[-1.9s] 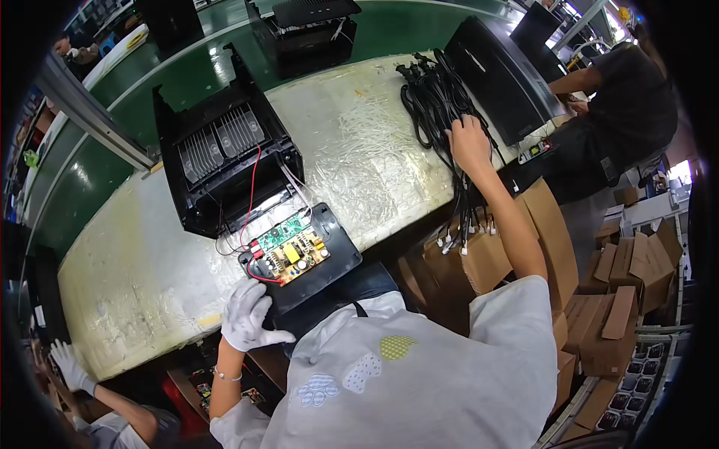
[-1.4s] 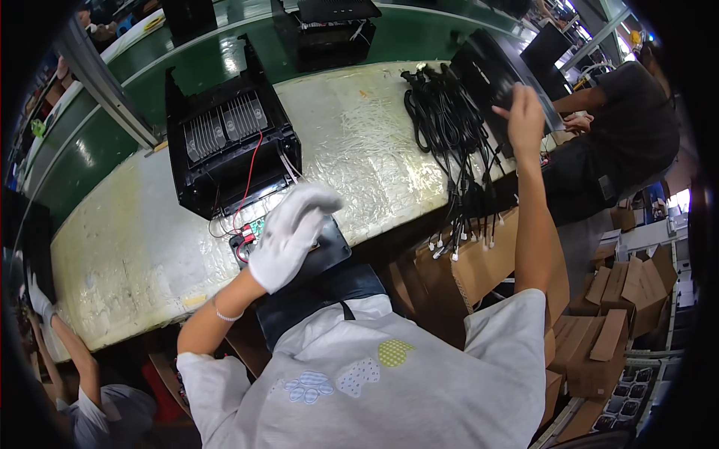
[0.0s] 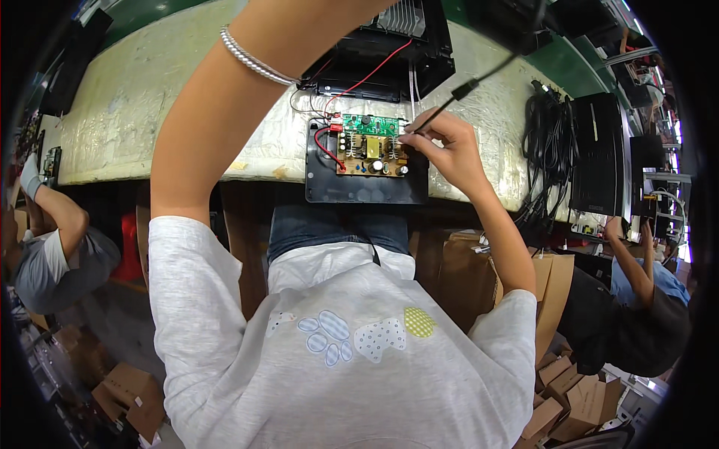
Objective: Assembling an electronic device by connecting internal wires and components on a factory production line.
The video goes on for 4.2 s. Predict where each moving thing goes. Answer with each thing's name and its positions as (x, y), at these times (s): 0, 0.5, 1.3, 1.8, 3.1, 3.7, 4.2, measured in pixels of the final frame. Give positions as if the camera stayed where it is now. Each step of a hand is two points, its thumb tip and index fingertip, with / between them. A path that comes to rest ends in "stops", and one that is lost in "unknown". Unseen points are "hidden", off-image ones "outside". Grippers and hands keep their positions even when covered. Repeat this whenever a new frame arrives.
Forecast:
black power cord: (483, 76) (470, 66) (416, 48) (401, 28) (408, 27) stops
right hand: (410, 142)/(409, 136) (411, 135)/(410, 135) (470, 116)/(470, 111) (474, 97)/(469, 88) (428, 109)/(429, 100) (425, 110)/(425, 102) (429, 112)/(431, 105)

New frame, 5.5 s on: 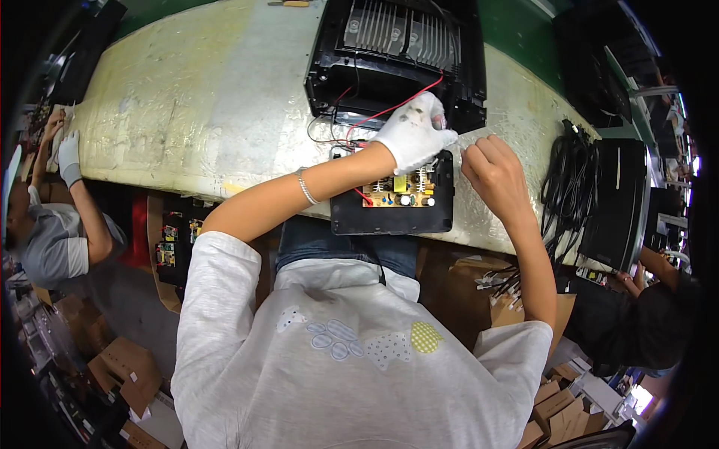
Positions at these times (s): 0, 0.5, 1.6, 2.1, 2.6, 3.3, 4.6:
black device housing with heat sinks: (399, 56) (399, 56) (399, 56) (399, 56) (399, 56) (399, 56) (416, 17)
black cover panel with circuit board: (392, 189) (397, 189) (413, 175) (413, 173) (402, 166) (401, 151) (435, 13)
left hand: (455, 141)/(433, 122) (343, 241)/(358, 229) (380, 161)/(380, 128) (378, 163)/(374, 131) (372, 171)/(368, 141) (372, 168)/(377, 146) (383, 64)/outside
right hand: (467, 155)/(479, 161) (399, 131)/(349, 120) (419, 136)/(404, 107) (405, 126)/(390, 103) (417, 142)/(401, 125) (419, 139)/(401, 123) (448, 128)/(450, 88)

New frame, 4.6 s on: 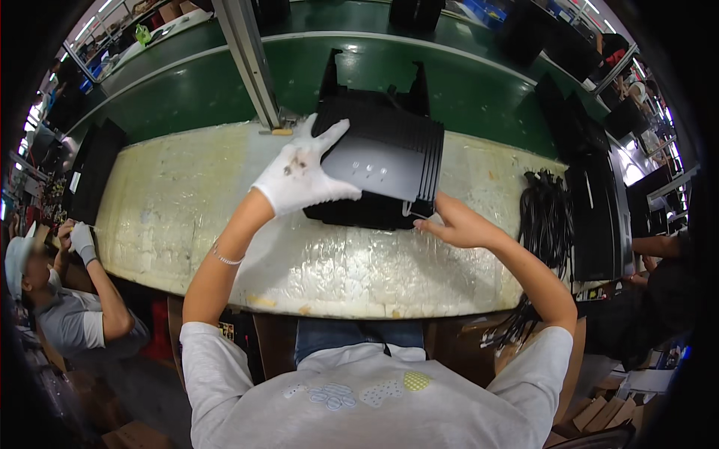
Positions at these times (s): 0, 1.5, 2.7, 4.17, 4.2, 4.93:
black device housing with heat sinks: (371, 152) (449, 83) stops
black cover panel with circuit board: (380, 157) (459, 67) stops
left hand: (356, 191)/(340, 120) (347, 161)/(341, 140) (344, 161)/(337, 141) (327, 157)/(327, 140) (325, 157)/(325, 140) (320, 157)/(321, 140)
right hand: (419, 226)/(415, 190) (359, 165)/(363, 143) (350, 172)/(352, 159) (340, 172)/(345, 160) (339, 172)/(343, 160) (335, 171)/(339, 163)

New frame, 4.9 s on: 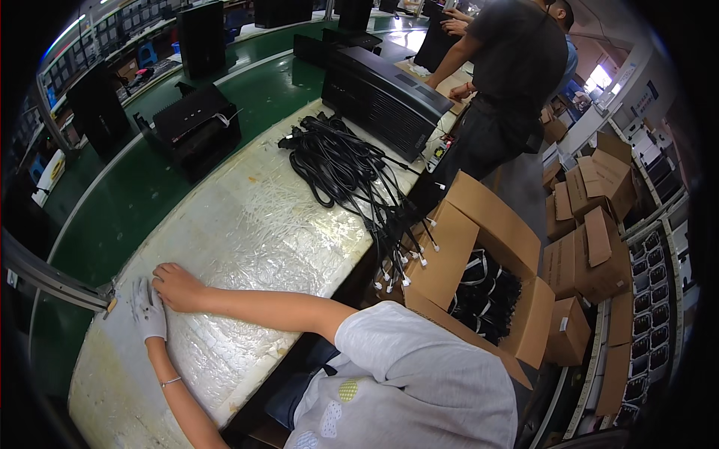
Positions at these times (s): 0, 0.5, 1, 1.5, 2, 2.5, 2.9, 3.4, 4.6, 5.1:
black device housing with heat sinks: hidden hidden hidden hidden hidden hidden hidden (104, 408) (178, 297) (168, 287)
black cover panel with circuit board: hidden hidden hidden hidden hidden hidden hidden hidden (117, 319) (271, 356)
left hand: (151, 294)/(142, 281) (151, 293)/(142, 281) (152, 292)/(144, 280) (156, 289)/(152, 284) (165, 279)/(154, 269) (163, 276)/(153, 266) unknown
right hand: (162, 296)/(159, 288) (164, 296)/(158, 287) (164, 296)/(159, 287) (168, 292)/(166, 288) (170, 283)/(162, 274) (170, 280)/(161, 270) (152, 325)/(136, 313) (114, 402)/(106, 394) (178, 252)/(168, 220) (326, 202)/(331, 185)

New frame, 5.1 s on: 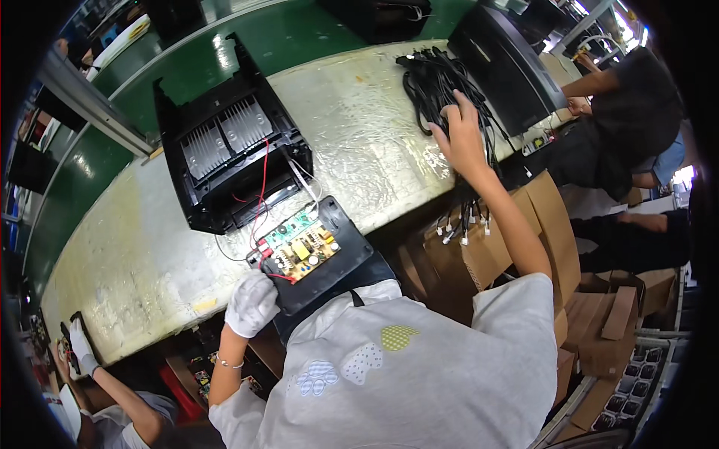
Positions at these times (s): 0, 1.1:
black cover panel with circuit board: (309, 254) (323, 262)
black power cord: (455, 129) (410, 122)
left hand: (277, 306)/(273, 291) (392, 93)/(395, 96)
right hand: (428, 130)/(441, 116) (457, 115)/(421, 114)

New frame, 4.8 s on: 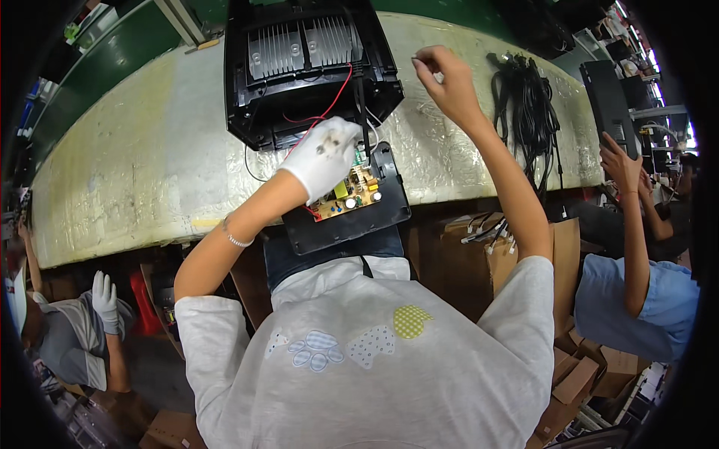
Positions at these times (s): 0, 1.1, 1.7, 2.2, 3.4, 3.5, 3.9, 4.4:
left hand: (344, 151)/(349, 142) (347, 138)/(345, 133) (364, 147)/(383, 133) (361, 145)/(383, 133) (369, 157)/(347, 129) (343, 223)/(325, 191) (323, 262)/(331, 249) (341, 267)/(348, 261)
right hand: (419, 67)/(420, 64) (380, 149)/(374, 142) (392, 138)/(390, 131) (389, 141)/(390, 131) (406, 129)/(412, 125) (404, 138)/(408, 127) (321, 135)/(284, 134) (307, 147)/(288, 145)

